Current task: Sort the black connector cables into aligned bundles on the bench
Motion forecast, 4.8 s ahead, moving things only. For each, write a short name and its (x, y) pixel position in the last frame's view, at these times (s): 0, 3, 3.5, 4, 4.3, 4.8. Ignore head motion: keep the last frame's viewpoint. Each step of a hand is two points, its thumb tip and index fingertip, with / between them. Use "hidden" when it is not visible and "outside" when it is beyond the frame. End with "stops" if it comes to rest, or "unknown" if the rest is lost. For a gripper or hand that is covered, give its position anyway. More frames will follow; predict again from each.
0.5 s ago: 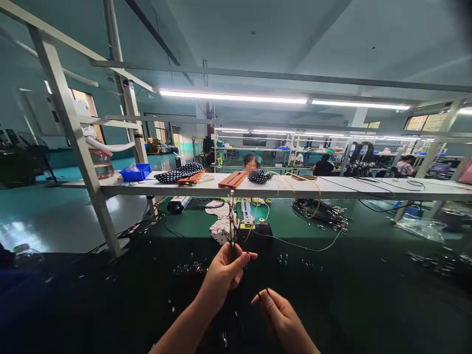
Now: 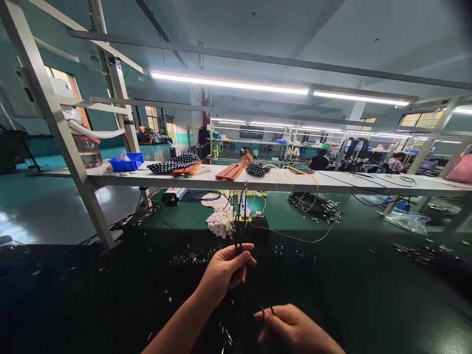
pair of black connector cables: (240, 236) outside outside outside outside outside

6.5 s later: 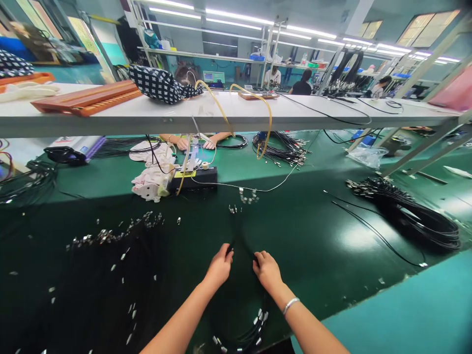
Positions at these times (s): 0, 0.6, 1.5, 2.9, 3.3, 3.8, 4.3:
small bundle of black connector cables: (254, 329) (255, 322) (253, 327) (258, 311) (261, 306) (261, 313) (248, 327)
left hand: (230, 253)/(232, 251) (233, 257)/(234, 247) (226, 260)/(227, 254) (236, 247)/(237, 247) (237, 246)/(236, 246) (237, 249)/(236, 248) (199, 248)/(198, 252)
right hand: (257, 260)/(255, 255) (255, 258)/(253, 251) (256, 258)/(252, 252) (255, 240)/(251, 237) (248, 221)/(246, 223) (246, 226)/(245, 227) (250, 250)/(251, 245)

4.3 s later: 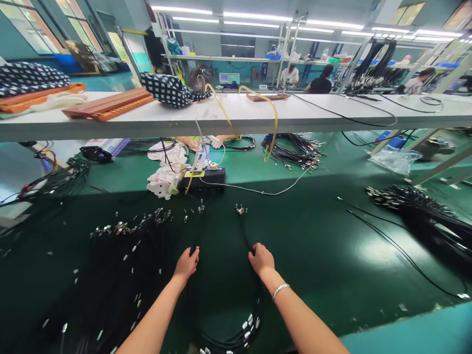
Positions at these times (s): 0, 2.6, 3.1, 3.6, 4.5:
small bundle of black connector cables: (245, 332) (247, 336) (245, 336) (243, 341) (265, 335)
right hand: (252, 254)/(253, 249) (279, 223)/(281, 214) (279, 223)/(283, 216) (263, 282)/(254, 266) outside/(218, 340)

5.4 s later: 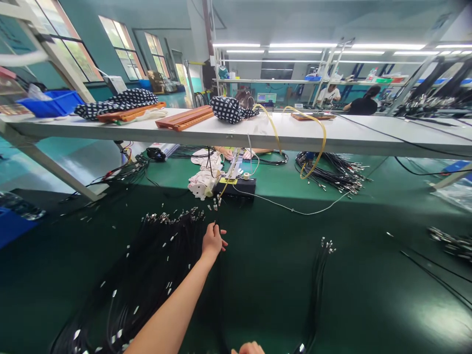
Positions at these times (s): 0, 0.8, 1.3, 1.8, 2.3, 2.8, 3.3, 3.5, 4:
small bundle of black connector cables: (308, 334) (299, 351) outside outside outside outside outside outside outside
left hand: (218, 225)/(218, 223) (223, 234)/(217, 232) (228, 267)/(224, 262) (239, 268)/(236, 261) (258, 271)/(261, 265) (255, 274)/(262, 263) (258, 278)/(262, 265) (255, 296)/(255, 275) outside

